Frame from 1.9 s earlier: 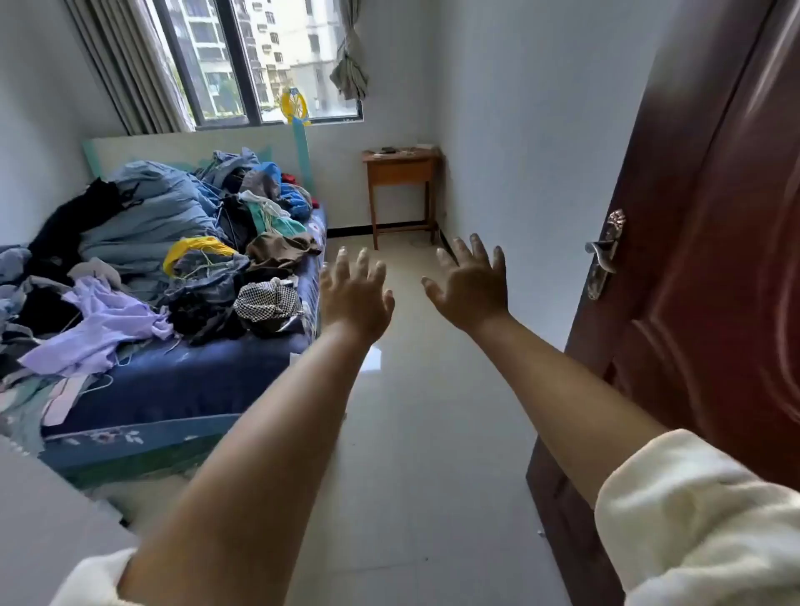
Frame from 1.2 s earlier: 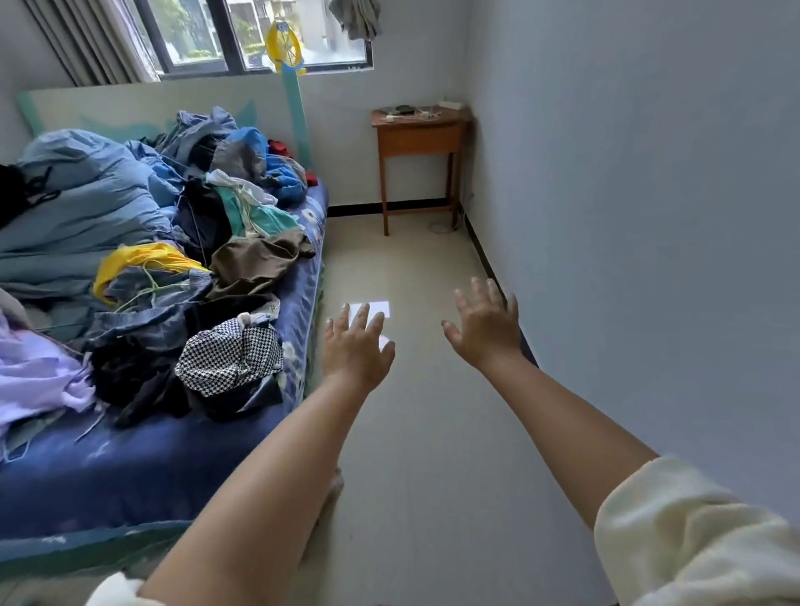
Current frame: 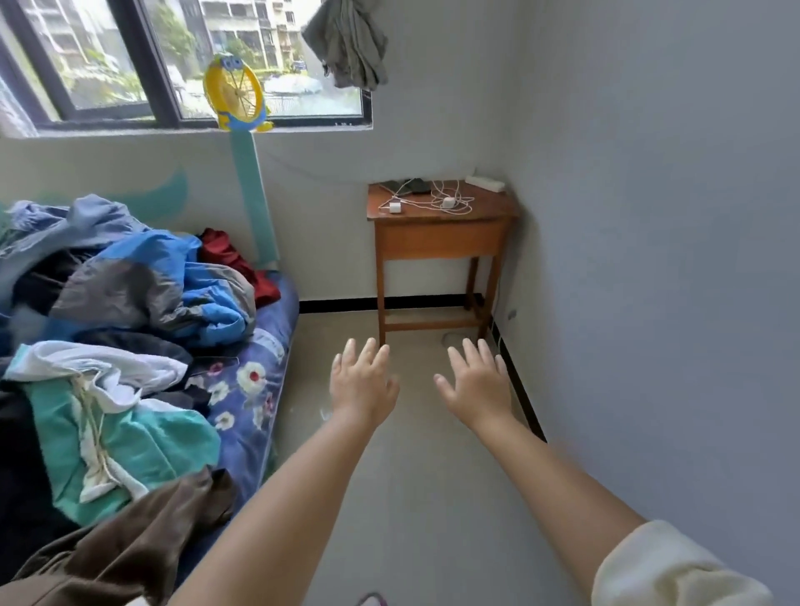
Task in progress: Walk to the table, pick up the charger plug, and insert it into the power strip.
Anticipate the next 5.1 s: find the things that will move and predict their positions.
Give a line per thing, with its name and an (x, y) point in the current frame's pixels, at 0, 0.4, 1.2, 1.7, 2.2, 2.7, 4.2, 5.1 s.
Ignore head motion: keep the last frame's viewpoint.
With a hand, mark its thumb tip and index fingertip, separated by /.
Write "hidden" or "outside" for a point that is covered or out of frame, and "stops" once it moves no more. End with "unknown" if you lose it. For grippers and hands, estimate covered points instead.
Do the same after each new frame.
white charger plug: (395, 207) (395, 207) (395, 207) (395, 207) (393, 208) (397, 207) (492, 172) (490, 170)
white charging cable: hidden (418, 207) (418, 207) (418, 207) (418, 207) (405, 178) (455, 176) (454, 174)
left hand: (394, 370)/(384, 337) (394, 241)/(389, 225) (399, 200)/(393, 194) (381, 200)/(377, 205) (377, 203)/(377, 207) (378, 194)/(370, 203) (462, 186)/(458, 182) (466, 189)/(462, 185)
right hand: (438, 373)/(452, 343) (436, 245)/(447, 232) (435, 193)/(439, 187) (417, 192)/(419, 189) (399, 212)/(395, 206) (399, 210)/(395, 204) (495, 166)/(499, 160) (490, 166)/(493, 162)

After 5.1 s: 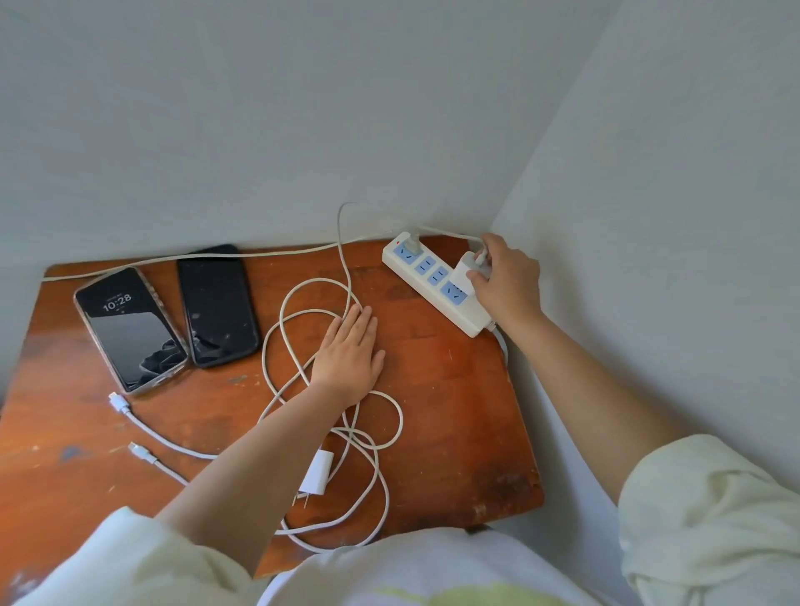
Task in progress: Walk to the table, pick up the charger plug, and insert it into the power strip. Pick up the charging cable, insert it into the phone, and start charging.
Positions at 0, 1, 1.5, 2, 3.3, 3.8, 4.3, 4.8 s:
white charging cable: (345, 275) (345, 271) (348, 276) (342, 269) (247, 529) (175, 492) (144, 497) (140, 410)
left hand: (385, 343)/(374, 304) (383, 341)/(374, 304) (388, 348)/(378, 311) (383, 342)/(374, 305) (153, 523)/(124, 489) (67, 465)/(50, 423) (27, 493)/(67, 422) (108, 409)/(119, 355)
right hand: (470, 266)/(480, 241) (468, 269)/(476, 254) (467, 276)/(477, 264) (458, 275)/(470, 262) (288, 442)/(282, 434) (179, 507)/(191, 478) (156, 480)/(171, 457) (150, 392)/(174, 372)

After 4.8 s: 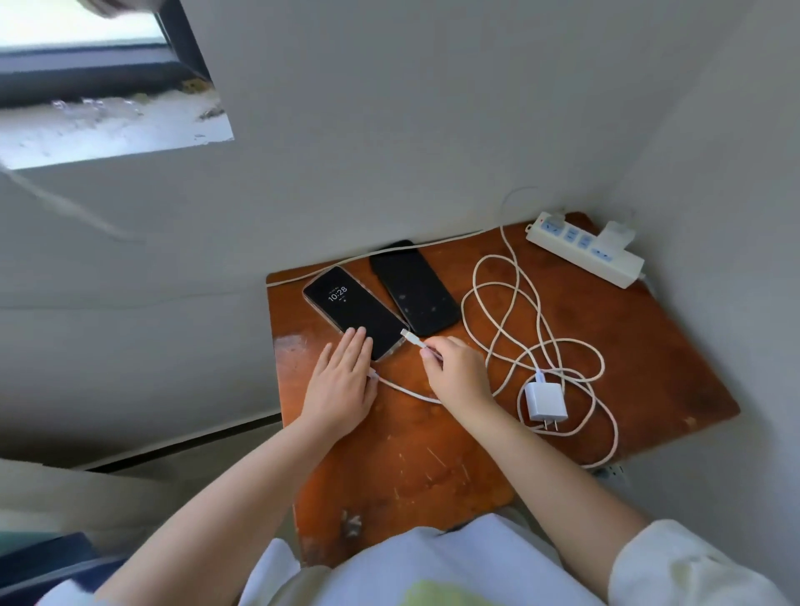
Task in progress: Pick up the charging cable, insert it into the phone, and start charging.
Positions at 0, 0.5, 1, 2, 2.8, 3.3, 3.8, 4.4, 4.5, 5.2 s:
white charging cable: (432, 352) (434, 366) (429, 363) (431, 357) (430, 359) (432, 360) (433, 358) (431, 356) (426, 354) (407, 374)
smartphone in a clear case: (355, 311) (355, 315) (349, 322) (356, 335) (359, 339) (361, 340) (362, 338) (360, 337) (358, 331) (343, 312)
left hand: (379, 368)/(373, 326) (358, 345)/(397, 302) (367, 355)/(395, 299) (382, 366)/(402, 303) (388, 371)/(407, 304) (390, 371)/(407, 305) (391, 372)/(407, 306) (388, 370)/(406, 307) (380, 364)/(402, 305) (341, 342)/(388, 303)
right hand: (423, 343)/(424, 331) (427, 354)/(426, 348) (422, 385)/(422, 372) (428, 375)/(429, 364) (428, 377)/(427, 367) (433, 374)/(433, 366) (435, 372)/(434, 364) (432, 363)/(429, 363) (424, 367)/(424, 359) (422, 374)/(429, 399)

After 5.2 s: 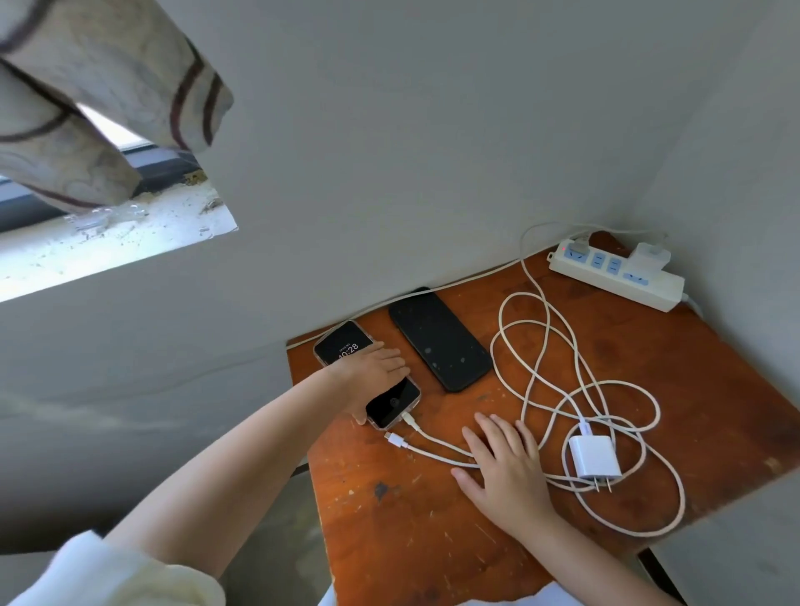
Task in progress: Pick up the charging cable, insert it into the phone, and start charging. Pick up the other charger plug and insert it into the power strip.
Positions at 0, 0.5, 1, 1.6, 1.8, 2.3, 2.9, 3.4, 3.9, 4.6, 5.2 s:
white charger plug: (594, 456) (594, 456) (594, 456) (594, 456) (594, 456) (594, 456) (594, 456) (594, 456) (582, 444) (679, 298) (676, 197)
white charging cable: (450, 461) (450, 461) (450, 461) (450, 461) (450, 461) (450, 461) (450, 461) (450, 461) (450, 461) (628, 394) (644, 347)
left hand: (368, 409)/(412, 359) (365, 438)/(339, 403) (369, 438)/(342, 403) (368, 438)/(341, 403) (368, 437)/(341, 404) (367, 437)/(341, 404) (365, 439)/(339, 406) (363, 450)/(338, 406) (368, 448)/(343, 413) (559, 356)/(544, 315) (616, 237)/(589, 201)
right hand: (458, 443)/(468, 461) (455, 441)/(471, 461) (455, 464)/(473, 463) (454, 441)/(470, 459) (454, 441)/(470, 461) (454, 440)/(471, 461) (452, 444)/(470, 464) (452, 451)/(471, 465) (549, 440)/(569, 408) (677, 307)/(655, 264) (684, 201)/(671, 195)

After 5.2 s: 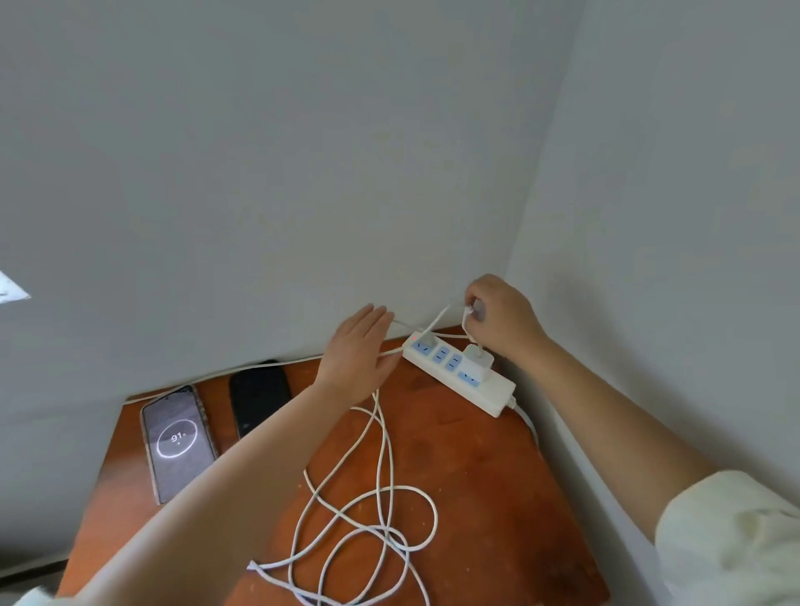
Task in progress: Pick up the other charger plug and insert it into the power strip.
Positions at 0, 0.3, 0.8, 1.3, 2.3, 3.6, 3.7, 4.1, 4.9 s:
white charger plug: (478, 309) (449, 315) (447, 334) (444, 331) (441, 340) (431, 338) (432, 338) (440, 338) (441, 337)
white charging cable: (378, 462) (379, 431) (382, 459) (383, 451) (381, 469) (383, 466) (383, 465) (385, 468) (385, 475)
left hand: (401, 342)/(390, 304) (409, 322)/(408, 310) (414, 352)/(404, 319) (419, 350)/(415, 317) (404, 350)/(405, 317) (401, 352)/(403, 317) (400, 355)/(402, 318) (404, 360)/(404, 323) (413, 357)/(401, 327)
right hand: (473, 314)/(467, 307) (455, 296)/(454, 291) (458, 322)/(457, 317) (437, 323)/(445, 316) (432, 317)/(442, 322) (428, 374)/(434, 334) (429, 375)/(431, 334) stops

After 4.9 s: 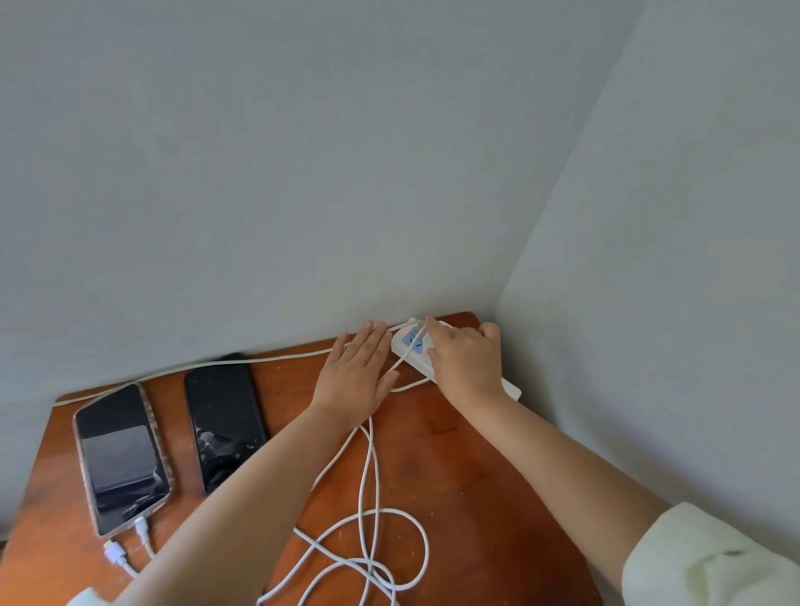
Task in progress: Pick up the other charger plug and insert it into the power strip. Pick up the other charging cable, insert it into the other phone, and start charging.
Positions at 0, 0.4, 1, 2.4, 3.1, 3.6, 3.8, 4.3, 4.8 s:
white charging cable: (369, 494) (368, 491) (369, 493) (369, 482) (331, 559) (331, 559) (331, 559) (289, 551) (354, 551)
left hand: (407, 367)/(391, 322) (402, 365)/(389, 323) (399, 366)/(388, 323) (385, 378)/(375, 329) (212, 589)/(209, 511) outside/(119, 562) outside/(115, 562) outside/(60, 557) (166, 573)/(188, 535)
right hand: (428, 377)/(433, 335) (429, 380)/(429, 343) (433, 393)/(434, 343) (441, 357)/(432, 314) (352, 574)/(374, 576) (348, 594)/(373, 549) (345, 601)/(369, 566) (189, 598)/(183, 562) (297, 599)/(280, 586)

